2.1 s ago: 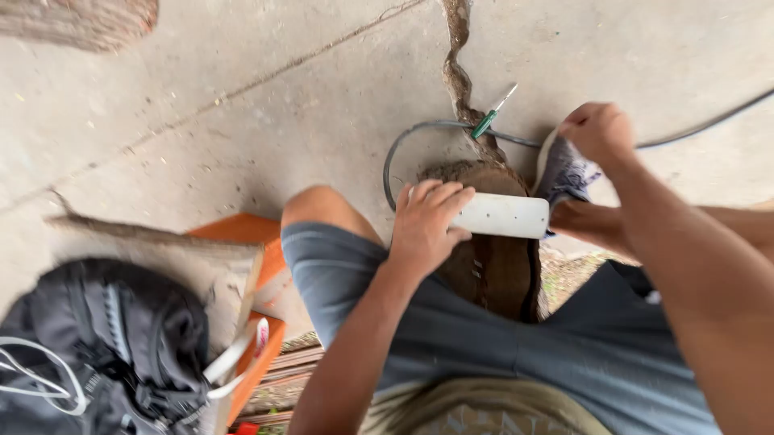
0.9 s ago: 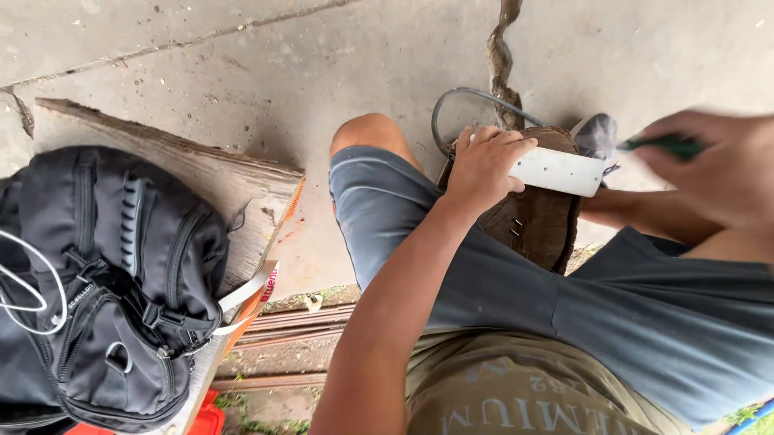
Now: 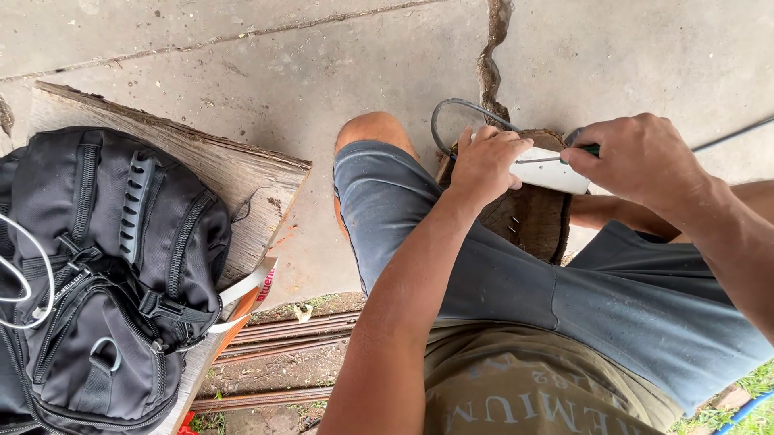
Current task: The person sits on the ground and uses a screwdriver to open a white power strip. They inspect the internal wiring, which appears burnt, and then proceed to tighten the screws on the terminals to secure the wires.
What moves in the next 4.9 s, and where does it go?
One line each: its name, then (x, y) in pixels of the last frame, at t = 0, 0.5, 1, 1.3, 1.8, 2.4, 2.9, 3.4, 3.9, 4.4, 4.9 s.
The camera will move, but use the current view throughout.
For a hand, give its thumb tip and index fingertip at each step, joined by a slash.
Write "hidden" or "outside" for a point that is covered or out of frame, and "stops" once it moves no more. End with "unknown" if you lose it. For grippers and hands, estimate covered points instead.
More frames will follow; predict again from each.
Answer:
green-handled screwdriver: (573, 153) (543, 155) (535, 154) (542, 159) (528, 161) (545, 153) (561, 146) (531, 154) (539, 162) (541, 161) (534, 160)
white power strip body with cord: (538, 167) (531, 168) (533, 172) (536, 167) (529, 166) (539, 176) (539, 176) (539, 176) (527, 166) (531, 167) (514, 165)
left hand: (516, 184)/(530, 142) (516, 185)/(529, 141) (517, 187)/(530, 139) (523, 183)/(532, 146) (521, 185)/(532, 151) (550, 151)/(552, 147) (553, 169)/(565, 152) (548, 171)/(559, 160) (499, 146)/(529, 122) (485, 153)/(498, 156) (513, 148)/(501, 160)
right hand: (570, 149)/(583, 150) (541, 168)/(556, 166) (565, 160)/(538, 153) (554, 167)/(547, 162) (548, 168)/(559, 186) (518, 130)/(517, 79) (550, 150)/(585, 141) (578, 156)/(552, 148) (593, 165)/(564, 164) (561, 160)/(554, 167) (539, 180)/(517, 156)

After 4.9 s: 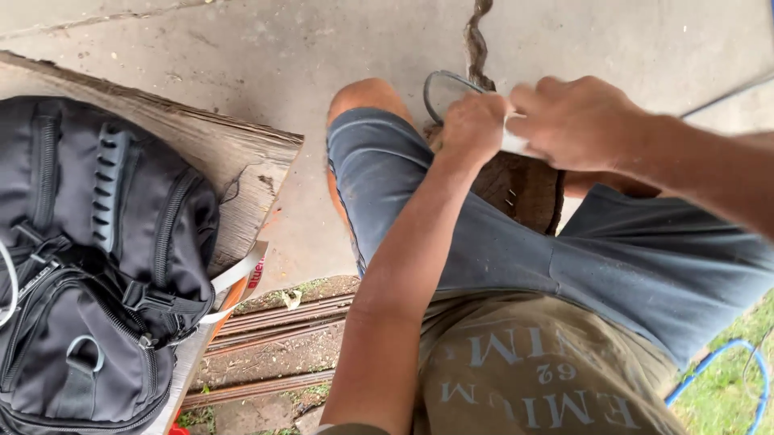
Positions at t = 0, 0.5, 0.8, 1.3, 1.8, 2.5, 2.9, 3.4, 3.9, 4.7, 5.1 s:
green-handled screwdriver: (536, 129) (529, 129) (626, 112) (540, 110) (582, 107) (515, 106) (498, 107) (568, 99) (536, 102) (512, 109) (492, 117)
white power strip body with cord: (512, 137) (517, 139) (528, 138) (517, 128) (528, 134) (510, 132) (515, 130) (526, 143) (529, 137) (526, 137) (519, 142)
left hand: (510, 119)/(500, 130) (491, 128)/(512, 132) (501, 130)/(506, 134) (514, 152)/(514, 158) (458, 132)/(484, 80) (473, 149)/(481, 97) (477, 150)/(479, 99) (488, 155)/(497, 101) (492, 154)/(496, 102) (497, 155)/(499, 112) (497, 155)/(495, 104)
right hand: (539, 150)/(517, 125) (559, 129)/(557, 115) (626, 117)/(631, 122) (532, 141)/(536, 117) (593, 120)/(583, 98) (513, 106)/(522, 106) (505, 93)/(543, 118) (548, 104)/(555, 97) (534, 102)/(551, 101) (517, 106)/(547, 122) (542, 111)/(524, 125)

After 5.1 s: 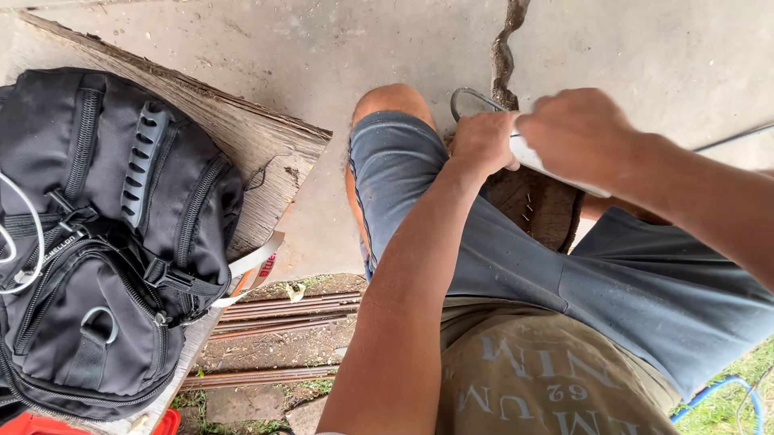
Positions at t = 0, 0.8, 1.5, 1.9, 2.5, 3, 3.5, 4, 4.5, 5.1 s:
green-handled screwdriver: (516, 134) (531, 133) (516, 136) (523, 134) (541, 132) (521, 135) (546, 127) (529, 135) (554, 136) (596, 118)
white power strip body with cord: (538, 161) (557, 160) stops
left hand: (515, 171)/(518, 121) (519, 169)/(527, 124) (518, 170)/(512, 137) (516, 169)/(519, 134) (517, 173)/(521, 130) (518, 171)/(526, 120) (519, 171)/(525, 119) (518, 172)/(524, 119) (518, 172)/(525, 115) (514, 165)/(516, 112)
right hand: (568, 133)/(548, 145) (558, 139)/(569, 158) (520, 129)/(531, 126) (583, 127)/(579, 150) (545, 82)/(534, 77) (593, 141)/(584, 149) (550, 110)/(547, 102) (576, 139)/(557, 137) (568, 109)/(588, 147) (605, 122)/(611, 128)

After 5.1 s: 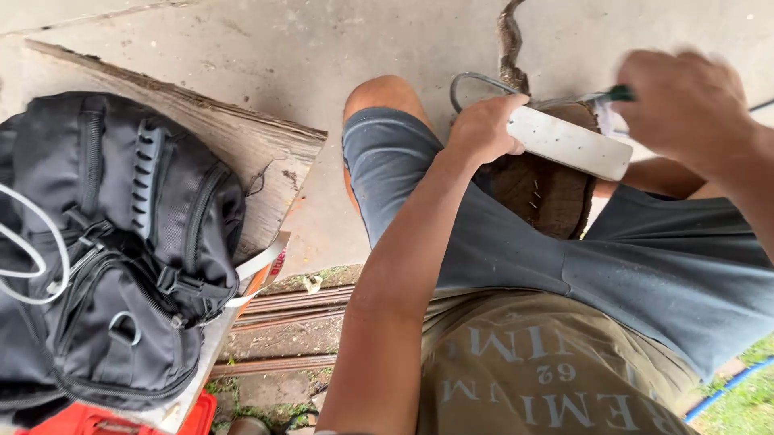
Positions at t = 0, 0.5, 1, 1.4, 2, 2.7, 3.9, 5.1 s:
green-handled screwdriver: (607, 95) (569, 111) (554, 112) (550, 112) (547, 110) (569, 115) (558, 109) (524, 118)
white power strip body with cord: (562, 140) (537, 133) (535, 132) (530, 136) (526, 132) (546, 137) (566, 137) (568, 144)
left hand: (523, 150)/(523, 93) (471, 134)/(490, 136) (492, 121)/(490, 130) (472, 119)/(478, 122) (475, 121)/(475, 124) (504, 147)/(507, 99) (517, 141)/(521, 114) (513, 142)/(519, 117)
right hand: (616, 100)/(624, 105) (551, 144)/(566, 134) (548, 139)/(562, 131) (549, 142)/(565, 133) (546, 139)/(562, 125) (583, 140)/(569, 114) (559, 113)/(564, 103) (578, 128)/(577, 123)

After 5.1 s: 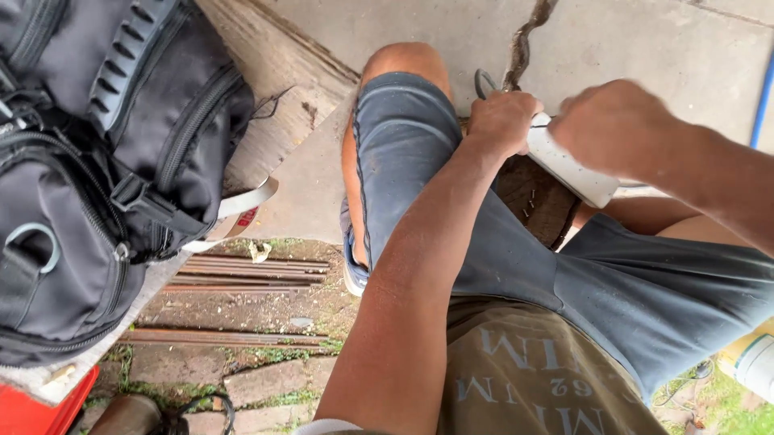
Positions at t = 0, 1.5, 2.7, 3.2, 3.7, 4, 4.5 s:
green-handled screwdriver: (544, 126) (554, 128) (660, 85) (611, 162) (563, 170) (600, 175) (600, 175)
white power strip body with cord: (566, 164) (534, 148) (586, 159) (537, 77) (555, 81) (564, 111) (598, 122)
left hand: (517, 150)/(528, 127) (524, 151)/(531, 118) (602, 141)/(588, 112) (519, 19)/(526, 30) (533, 29)/(535, 40) (576, 55)/(552, 69) (618, 108)/(595, 74)
right hand: (593, 148)/(593, 143) (529, 137)/(547, 135) (617, 90)/(616, 91) (582, 174)/(574, 174) (546, 182)/(555, 154) (656, 113)/(615, 113) (611, 135)/(610, 100)

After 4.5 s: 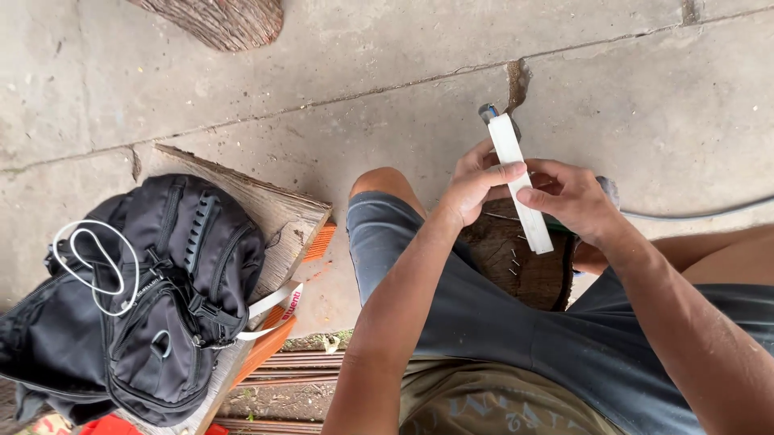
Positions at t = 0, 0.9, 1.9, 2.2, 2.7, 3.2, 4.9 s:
white power strip body with cord: (519, 181) (600, 147) (523, 158) (531, 161) (525, 169) (530, 149) (690, 63)
white power strip socket cover: hidden (443, 131) (460, 139) stops
left hand: (527, 167)/(515, 144) (430, 106)/(441, 95) (528, 151)/(528, 119) (537, 152)/(542, 120) (526, 166)/(539, 135) (537, 136)/(557, 116) outside
right hand: (515, 192)/(522, 162) (633, 137)/(574, 136) (572, 133)/(565, 128) (614, 110)/(587, 107) (607, 110)/(604, 88) (639, 103)/(629, 71) outside

